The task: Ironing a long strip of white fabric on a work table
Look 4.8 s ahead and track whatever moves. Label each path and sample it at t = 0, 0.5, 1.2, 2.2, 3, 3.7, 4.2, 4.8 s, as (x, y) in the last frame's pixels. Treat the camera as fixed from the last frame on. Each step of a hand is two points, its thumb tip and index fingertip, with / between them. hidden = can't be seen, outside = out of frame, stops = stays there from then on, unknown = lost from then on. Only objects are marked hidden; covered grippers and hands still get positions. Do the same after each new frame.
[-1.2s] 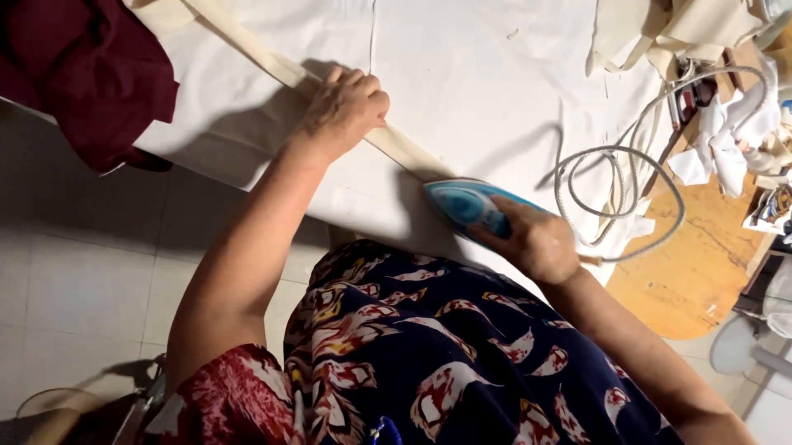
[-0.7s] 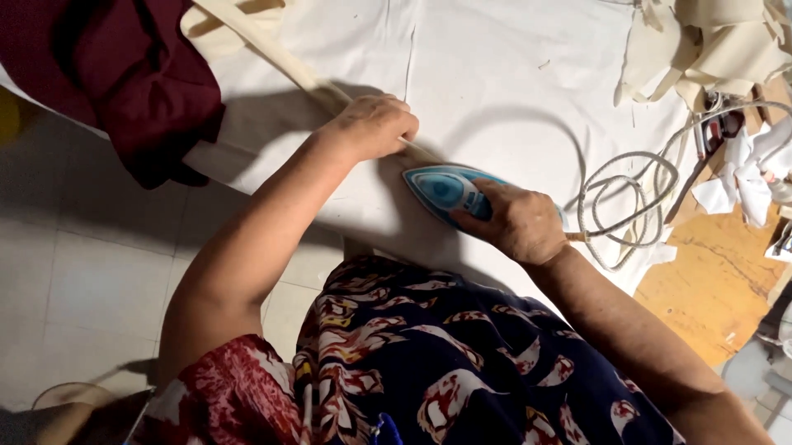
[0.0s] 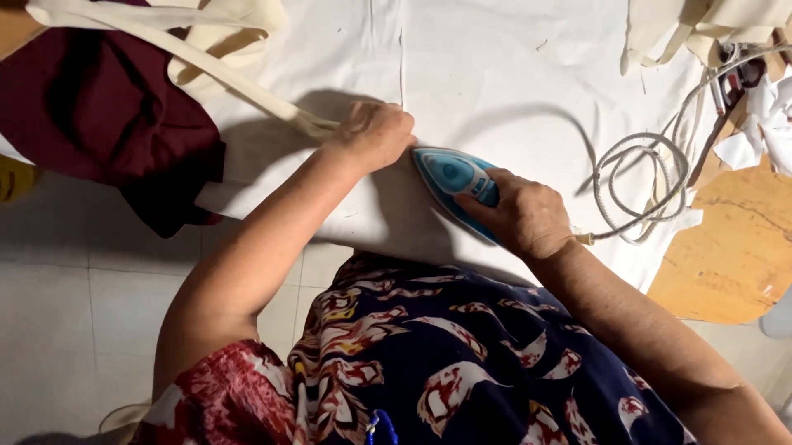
blue and white corded iron: (470, 194) (516, 224) (484, 190) (420, 153) (396, 141) (367, 150) (365, 144) (353, 130)
long off-white fabric strip: (303, 120) (321, 129) (297, 114) (218, 64) (255, 69) (255, 69) (246, 60) (248, 52)
left hand: (408, 136)/(403, 138) (411, 152)/(408, 151) (387, 132)/(378, 134) (326, 103)/(316, 102) (351, 2)/(352, 12) (251, 145)/(233, 134) (273, 57)/(259, 58) (269, 55)/(255, 66)
right hand: (461, 202)/(486, 178) (495, 245)/(512, 212) (462, 210)/(489, 177) (397, 171)/(427, 145) (368, 157)/(404, 136) (336, 154)/(382, 128) (333, 151)/(378, 127) (317, 121)/(368, 108)

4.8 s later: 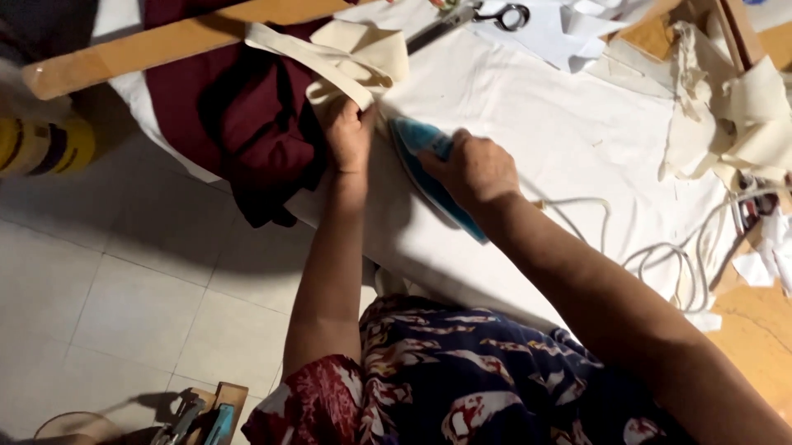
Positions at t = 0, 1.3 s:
blue and white corded iron: (443, 171) (424, 166)
long off-white fabric strip: (360, 95) (346, 84)
left hand: (373, 101)/(360, 107) (367, 125)/(351, 107)
right hand: (418, 157)/(457, 156) (394, 143)/(442, 135)

